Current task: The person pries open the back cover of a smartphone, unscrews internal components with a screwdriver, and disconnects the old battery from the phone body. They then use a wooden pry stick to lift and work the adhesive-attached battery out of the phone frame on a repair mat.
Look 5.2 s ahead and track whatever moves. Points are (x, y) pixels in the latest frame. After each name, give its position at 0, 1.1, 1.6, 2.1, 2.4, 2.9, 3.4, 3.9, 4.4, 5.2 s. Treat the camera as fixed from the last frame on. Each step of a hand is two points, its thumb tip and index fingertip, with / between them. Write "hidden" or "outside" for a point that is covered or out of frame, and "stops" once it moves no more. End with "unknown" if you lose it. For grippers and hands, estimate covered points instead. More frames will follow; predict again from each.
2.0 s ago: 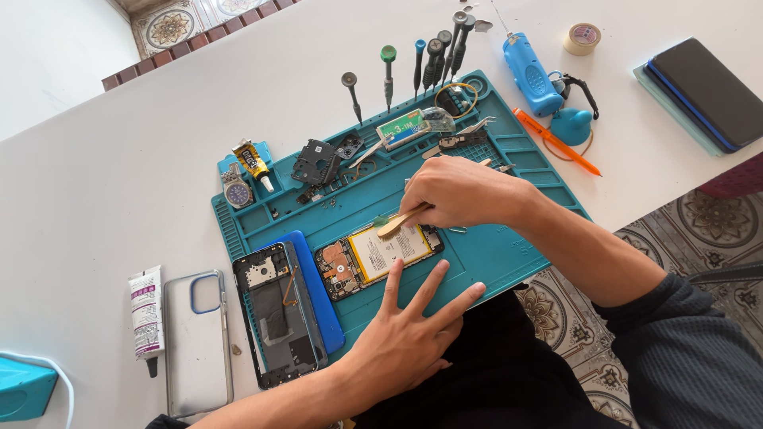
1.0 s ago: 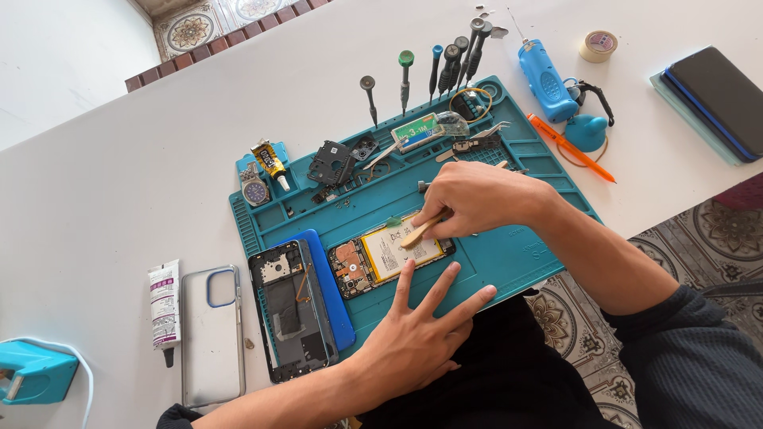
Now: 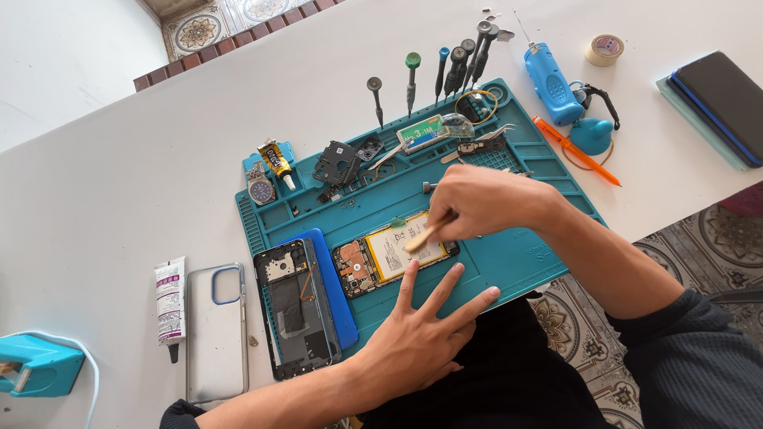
wooden bamboo toothbrush: (434, 228) (454, 231) (448, 238) (452, 233) (454, 236) (453, 235) (452, 232) (453, 238) (452, 236) (454, 243)
right hand: (441, 238)/(442, 232) (444, 239)/(474, 225) (450, 275)/(448, 247) (448, 267)/(445, 246) (449, 268)/(450, 247) (448, 267)/(445, 246) (444, 262)/(440, 242) (447, 270)/(450, 252) (445, 267)/(445, 247) (451, 274)/(451, 254)

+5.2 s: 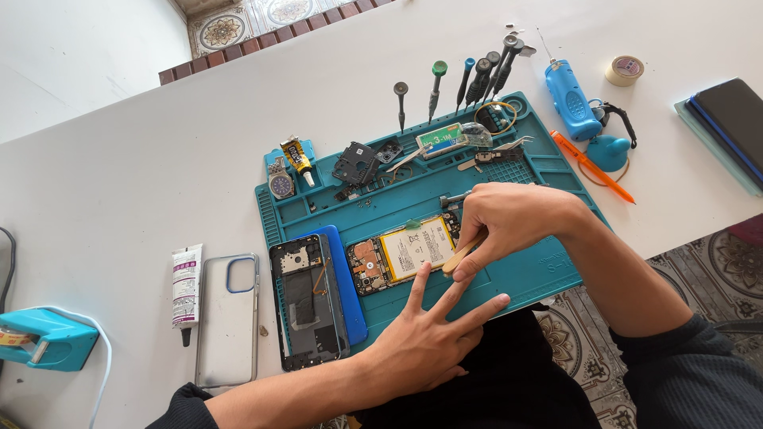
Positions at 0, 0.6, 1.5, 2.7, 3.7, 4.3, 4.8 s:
wooden bamboo toothbrush: (466, 250) (469, 254) (463, 241) (468, 244) (466, 237) (464, 233) (454, 228)
right hand: (461, 280)/(461, 261) (465, 288)/(461, 270) (453, 241)/(486, 229) (452, 270)/(463, 260) (448, 264)/(452, 252) (446, 260)/(457, 250) (444, 236)/(460, 236)

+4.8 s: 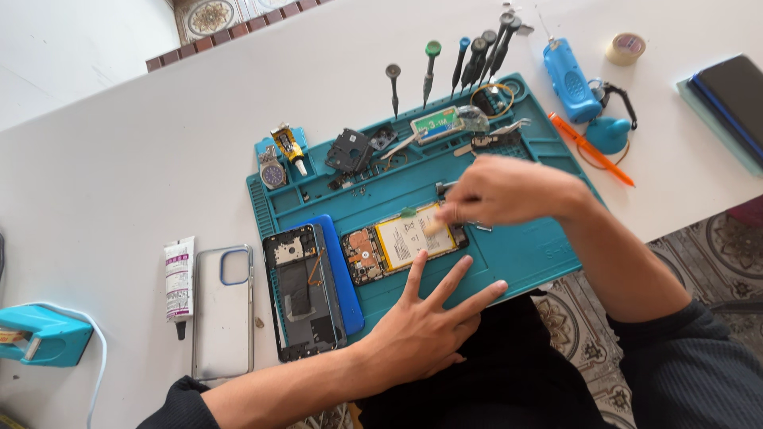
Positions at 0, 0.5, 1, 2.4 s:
wooden bamboo toothbrush: (451, 214) (459, 218) (451, 206) (443, 173)
right hand: (440, 222)/(457, 223) (454, 230)/(485, 217) (460, 239)/(477, 221) unknown

